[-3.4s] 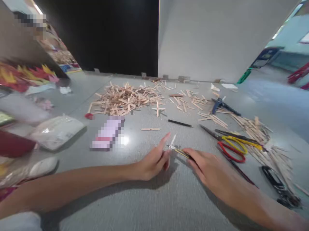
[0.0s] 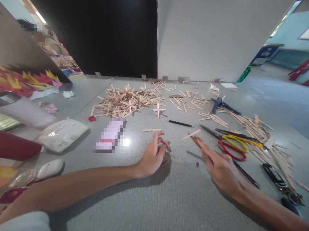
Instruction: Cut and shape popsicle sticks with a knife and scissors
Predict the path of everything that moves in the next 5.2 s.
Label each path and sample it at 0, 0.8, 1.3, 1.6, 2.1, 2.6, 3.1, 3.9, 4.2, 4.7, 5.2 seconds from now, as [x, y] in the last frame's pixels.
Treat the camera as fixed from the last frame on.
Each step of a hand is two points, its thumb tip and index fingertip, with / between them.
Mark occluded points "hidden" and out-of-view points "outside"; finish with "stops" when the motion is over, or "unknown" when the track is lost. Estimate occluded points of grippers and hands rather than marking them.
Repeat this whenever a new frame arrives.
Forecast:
yellow utility knife: [198, 142] [198, 143] [194, 146] [203, 148] [192, 152] [192, 158] [187, 157] [192, 139] [199, 143] [209, 141] [202, 145]
wooden popsicle stick: [191, 135] [192, 136] [188, 140] [193, 138] [183, 144] [175, 143] [173, 141] [183, 130] [191, 135] [200, 133] [193, 137]
left hand: [164, 144]/[165, 135] [165, 144]/[166, 135] [165, 145]/[167, 136] [166, 145]/[171, 138] [177, 156]/[181, 147] [174, 150]/[175, 163] [174, 146]/[171, 159] [167, 140]/[166, 136] [166, 143]/[167, 138] stops
right hand: [202, 151]/[188, 139] [204, 151]/[191, 139] [202, 154]/[190, 142] [206, 152]/[193, 141] [197, 159]/[183, 145] [196, 165]/[182, 157] [186, 161]/[175, 165] [198, 146]/[188, 145] [196, 145]/[195, 155] [203, 143]/[202, 154] [200, 145]/[200, 155]

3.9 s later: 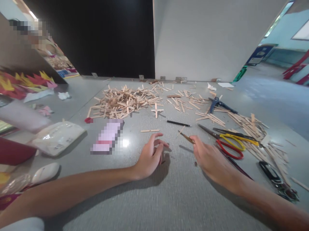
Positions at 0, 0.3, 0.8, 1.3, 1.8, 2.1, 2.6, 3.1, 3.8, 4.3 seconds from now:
yellow utility knife: [190, 139] [197, 143] [207, 141] [201, 145] [199, 144] [193, 145] [193, 146] [194, 147] [188, 157] [194, 169]
wooden popsicle stick: [181, 131] [189, 135] [198, 133] [192, 138] [190, 136] [184, 142] [185, 142] [187, 140] [181, 147] [177, 147]
left hand: [165, 141]/[165, 137] [164, 144]/[165, 139] [164, 145]/[165, 139] [163, 146]/[165, 140] [163, 145]/[165, 139] [161, 148]/[164, 130] [159, 147]/[163, 127] [159, 148]/[164, 127] [179, 159]/[179, 156] [175, 152]/[170, 167]
right hand: [196, 146]/[186, 145] [195, 146]/[193, 155] [201, 143]/[200, 154] [198, 145]/[199, 155] [197, 144]/[199, 156] [195, 146]/[198, 157] [194, 147]/[197, 158] [193, 148]/[193, 157] [188, 160]/[188, 171] [188, 160]/[177, 163]

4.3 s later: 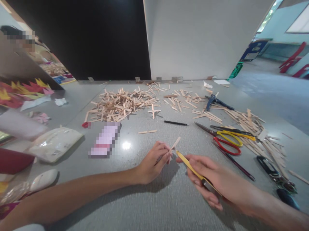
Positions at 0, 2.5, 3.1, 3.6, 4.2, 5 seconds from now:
yellow utility knife: [191, 167] hidden [186, 148] [198, 140] [199, 141] [193, 144]
wooden popsicle stick: [173, 146] [174, 149] [178, 141] [193, 135] [193, 135] [185, 138]
left hand: [172, 151]/[168, 167] [166, 161]/[165, 165] [167, 150]/[170, 149] [165, 149]/[169, 143] stops

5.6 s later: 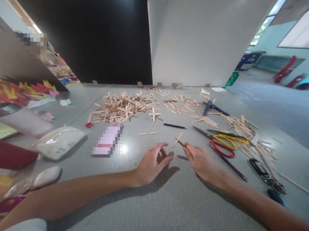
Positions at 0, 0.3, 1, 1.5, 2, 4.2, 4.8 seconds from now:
yellow utility knife: [185, 147] [182, 159] [192, 165] [194, 170] [190, 171] [174, 170] [192, 169]
wooden popsicle stick: [177, 141] [171, 150] [173, 150] [173, 155] [167, 151] [171, 156] [175, 156]
left hand: [172, 155]/[169, 147] [174, 156]/[174, 161] [175, 155]/[173, 165] [179, 168]/[176, 152] [176, 162]/[167, 156] [172, 161]/[165, 176] [172, 161]/[163, 173]
right hand: [183, 149]/[182, 157] [178, 161]/[177, 170] [180, 161]/[181, 170] [182, 166]/[182, 174] [180, 167]/[177, 182] [165, 178]/[162, 184] [185, 162]/[187, 176]

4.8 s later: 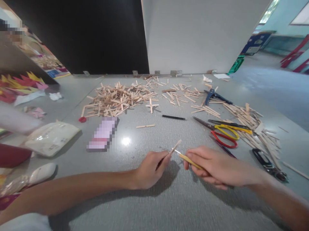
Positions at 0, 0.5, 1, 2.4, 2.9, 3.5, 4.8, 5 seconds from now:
yellow utility knife: [192, 162] [186, 151] [178, 156] [176, 159] [178, 157] [174, 158] [175, 156] [177, 151]
wooden popsicle stick: [174, 149] [178, 139] [170, 144] [170, 148] [172, 148] [171, 148] [171, 149] [171, 145]
left hand: [171, 155]/[162, 167] [162, 142]/[170, 151] [174, 156]/[169, 171] [163, 156]/[164, 164] [167, 155]/[165, 163] [165, 156]/[164, 163] [167, 154]/[167, 162] [167, 153]/[170, 158]
right hand: [185, 155]/[187, 169] [182, 155]/[187, 169] [179, 156]/[181, 171] [171, 163]/[179, 174] [171, 163]/[176, 172] [173, 158]/[174, 168] [170, 158]/[173, 171] [173, 154]/[179, 166]

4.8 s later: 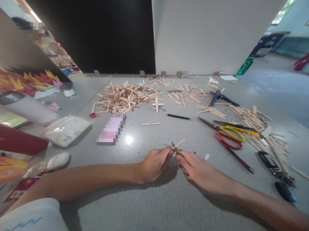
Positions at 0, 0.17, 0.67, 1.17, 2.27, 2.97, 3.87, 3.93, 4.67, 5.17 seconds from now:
yellow utility knife: [179, 153] [181, 149] [178, 150] [175, 148] [184, 162] [187, 162] [208, 148] [206, 148] [202, 149] [217, 141]
wooden popsicle stick: [175, 147] [176, 143] [175, 142] [174, 142] [175, 160] [176, 159] [176, 157] stops
left hand: [171, 151]/[171, 159] [171, 150]/[174, 155] [165, 157]/[169, 160] [168, 158]/[167, 159] [186, 166]/[174, 157] [184, 170]/[178, 160] [187, 170]/[179, 151] [187, 168]/[179, 149] [183, 164]/[181, 149] [182, 162]/[181, 150]
right hand: [174, 155]/[177, 167] [177, 151]/[183, 163] [171, 153]/[177, 165] [171, 150]/[173, 160] [182, 164]/[193, 174] [187, 165]/[201, 172] [206, 153]/[199, 143] [205, 153]/[197, 144] [202, 150]/[196, 148] [215, 137]/[209, 143]

